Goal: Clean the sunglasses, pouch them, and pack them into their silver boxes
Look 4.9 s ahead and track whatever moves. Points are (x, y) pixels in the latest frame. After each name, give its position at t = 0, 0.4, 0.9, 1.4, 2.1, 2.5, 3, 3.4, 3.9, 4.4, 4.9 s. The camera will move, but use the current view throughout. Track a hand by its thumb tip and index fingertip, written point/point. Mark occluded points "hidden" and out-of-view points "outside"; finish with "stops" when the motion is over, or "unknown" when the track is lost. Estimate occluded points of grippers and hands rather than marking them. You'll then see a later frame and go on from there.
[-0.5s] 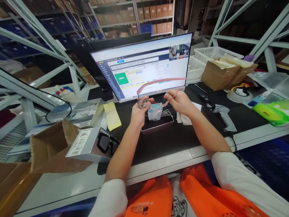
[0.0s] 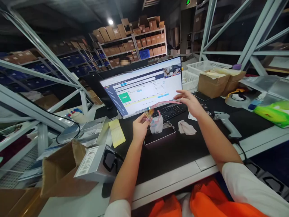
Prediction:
pink sunglasses: (154, 110) (152, 112) (138, 113) (139, 113) (152, 117) (149, 115) (149, 114) (150, 114) (156, 122) (169, 132) (165, 124)
white translucent sleeve bag: (156, 125) (156, 125) (157, 124) (189, 114) (167, 124) (163, 122) (161, 123) (162, 124) (162, 123) (167, 117) (151, 113)
left hand: (153, 117)/(150, 113) (152, 115)/(149, 113) (138, 114)/(135, 110) (140, 115)/(138, 110) (153, 119)/(149, 122) (150, 117)/(146, 118) (150, 117)/(145, 117) (152, 117)/(147, 115) (158, 125)/(153, 116) (165, 131)/(163, 126) (160, 127)/(159, 128)
right hand: (179, 99)/(173, 93) (162, 112)/(157, 113) (161, 116)/(164, 117) (191, 113)/(196, 114) (168, 124)/(176, 129) (161, 119)/(168, 124) (161, 120)/(169, 124) (160, 120)/(167, 124) (164, 118)/(168, 122) (165, 118)/(167, 121) (159, 125)/(165, 129)

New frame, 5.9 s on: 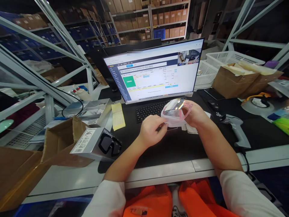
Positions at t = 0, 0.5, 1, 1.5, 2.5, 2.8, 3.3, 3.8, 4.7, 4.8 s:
pink sunglasses: (175, 110) (169, 112) (169, 114) (166, 117) hidden hidden hidden hidden hidden hidden
white translucent sleeve bag: (173, 119) (166, 127) (169, 124) (172, 125) (157, 132) (180, 124) (175, 127) (180, 138) (185, 115) (183, 118)
grey drawstring pouch: hidden hidden hidden hidden hidden (167, 118) (161, 118) (161, 139) (161, 126) (160, 127)
left hand: (165, 124)/(167, 122) (161, 123)/(163, 123) (160, 124)/(160, 126) (163, 125)/(166, 123) (162, 121)/(159, 121) (164, 116)/(164, 112) (158, 114)/(160, 115) (156, 122)/(152, 133) (161, 127)/(165, 112) (160, 127)/(165, 112)
right hand: (175, 101)/(176, 111) (168, 109)/(177, 116) (171, 107)/(178, 114) (168, 108)/(174, 117) (156, 135)/(153, 125) (172, 106)/(174, 114) (167, 112)/(175, 119) (171, 122)/(183, 129) (208, 99)/(193, 109) (200, 103)/(189, 111)

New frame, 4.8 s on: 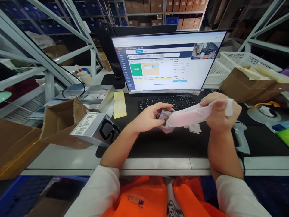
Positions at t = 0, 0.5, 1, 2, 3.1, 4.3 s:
white translucent sleeve bag: (194, 115) (197, 113) (195, 107) (179, 111) (172, 108) (171, 109)
grey drawstring pouch: (166, 121) (169, 125) (170, 124) (168, 111) (166, 111) (169, 114)
left hand: (165, 121)/(173, 106) (169, 123)/(179, 111) (175, 113)/(175, 111) (168, 111)/(167, 93) (160, 101)/(159, 103) (170, 112)/(166, 109)
right hand: (219, 100)/(201, 108) (222, 92)/(203, 103) (217, 88)/(201, 98) (182, 104)/(173, 104) (178, 108)/(177, 101) (174, 101)/(175, 107)

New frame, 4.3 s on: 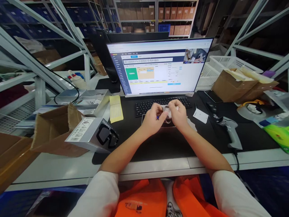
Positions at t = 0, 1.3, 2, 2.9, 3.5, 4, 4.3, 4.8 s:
grey drawstring pouch: (165, 115) (151, 94) (160, 134) (143, 140) (189, 103) (204, 100) (204, 99) (191, 102)
black zippered glasses case: hidden hidden (150, 120) (150, 120) (163, 120) (161, 116) (159, 108) (158, 144)
left hand: (167, 113)/(162, 110) (154, 108)/(153, 95) (133, 107)/(137, 101) (131, 106)/(131, 107) (161, 120)/(155, 122) (161, 115)/(154, 117) (155, 113)/(148, 118) (155, 148)/(154, 151)
right hand: (170, 103)/(171, 108) (176, 115)/(187, 125) (203, 101)/(205, 113) (149, 141)/(147, 122) (199, 97)/(198, 95) (218, 93)/(215, 90) (218, 93)/(216, 88) (207, 102)/(206, 93)

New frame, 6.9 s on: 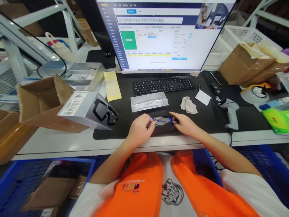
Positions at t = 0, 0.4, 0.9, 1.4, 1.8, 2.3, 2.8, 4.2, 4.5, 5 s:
grey drawstring pouch: (162, 121) (156, 124) (163, 125) (159, 125) (158, 124) hidden hidden hidden hidden hidden
black zippered glasses case: (161, 124) (158, 127) (162, 128) (159, 127) (157, 127) (160, 123) (165, 124) (163, 103) (155, 98) (144, 87)
left hand: (154, 122)/(155, 122) (154, 125)/(157, 121) (154, 126)/(158, 127) (148, 128)/(149, 127) (151, 139)/(147, 132) (160, 132)/(162, 112) (161, 133)/(162, 118) (139, 99)/(143, 91) (144, 102)/(139, 79) (126, 85)/(128, 87)
right hand: (176, 122)/(169, 115) (162, 126)/(163, 128) (179, 128)/(170, 125) (178, 127)/(169, 124) (175, 128)/(170, 123) (173, 123)/(173, 123) (167, 120)/(172, 125) (182, 101)/(185, 102) (168, 93)/(171, 94) (153, 105)/(153, 102)

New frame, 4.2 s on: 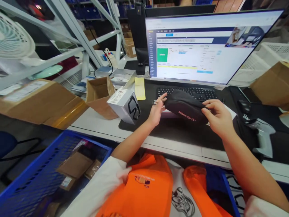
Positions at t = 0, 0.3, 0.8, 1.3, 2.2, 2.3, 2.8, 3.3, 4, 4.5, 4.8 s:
black zippered glasses case: (184, 107) (178, 101) (169, 92) (170, 102) (167, 108) (165, 107) (172, 105) (203, 111) (180, 110) (181, 111) (189, 115)
silver inner box tray: (170, 114) (170, 114) (170, 114) (170, 114) (170, 114) (170, 114) (169, 107) (193, 104) (184, 115) (186, 115) (188, 116)
silver box sleeve with sunglasses print: (125, 105) (125, 105) (125, 105) (125, 105) (125, 105) (125, 105) (130, 99) (166, 93) (156, 93) (157, 93) (159, 94)
left hand: (165, 100)/(168, 95) (168, 103)/(166, 85) (155, 88)/(155, 90) (159, 92)/(163, 95) (161, 95)/(163, 98) (163, 94)/(164, 96) (136, 109)/(119, 97) (155, 88)/(157, 91) (150, 89)/(144, 85) (151, 91)/(144, 87) (153, 92)/(148, 89)
right hand: (203, 108)/(205, 110) (190, 99)/(193, 101) (174, 108)/(174, 106) (187, 92)/(179, 97) (166, 113)/(166, 102) (163, 117)/(162, 102) (170, 115)/(171, 99) (190, 118)/(210, 100) (174, 117)/(183, 101) (175, 118)/(179, 104) (214, 118)/(212, 111)

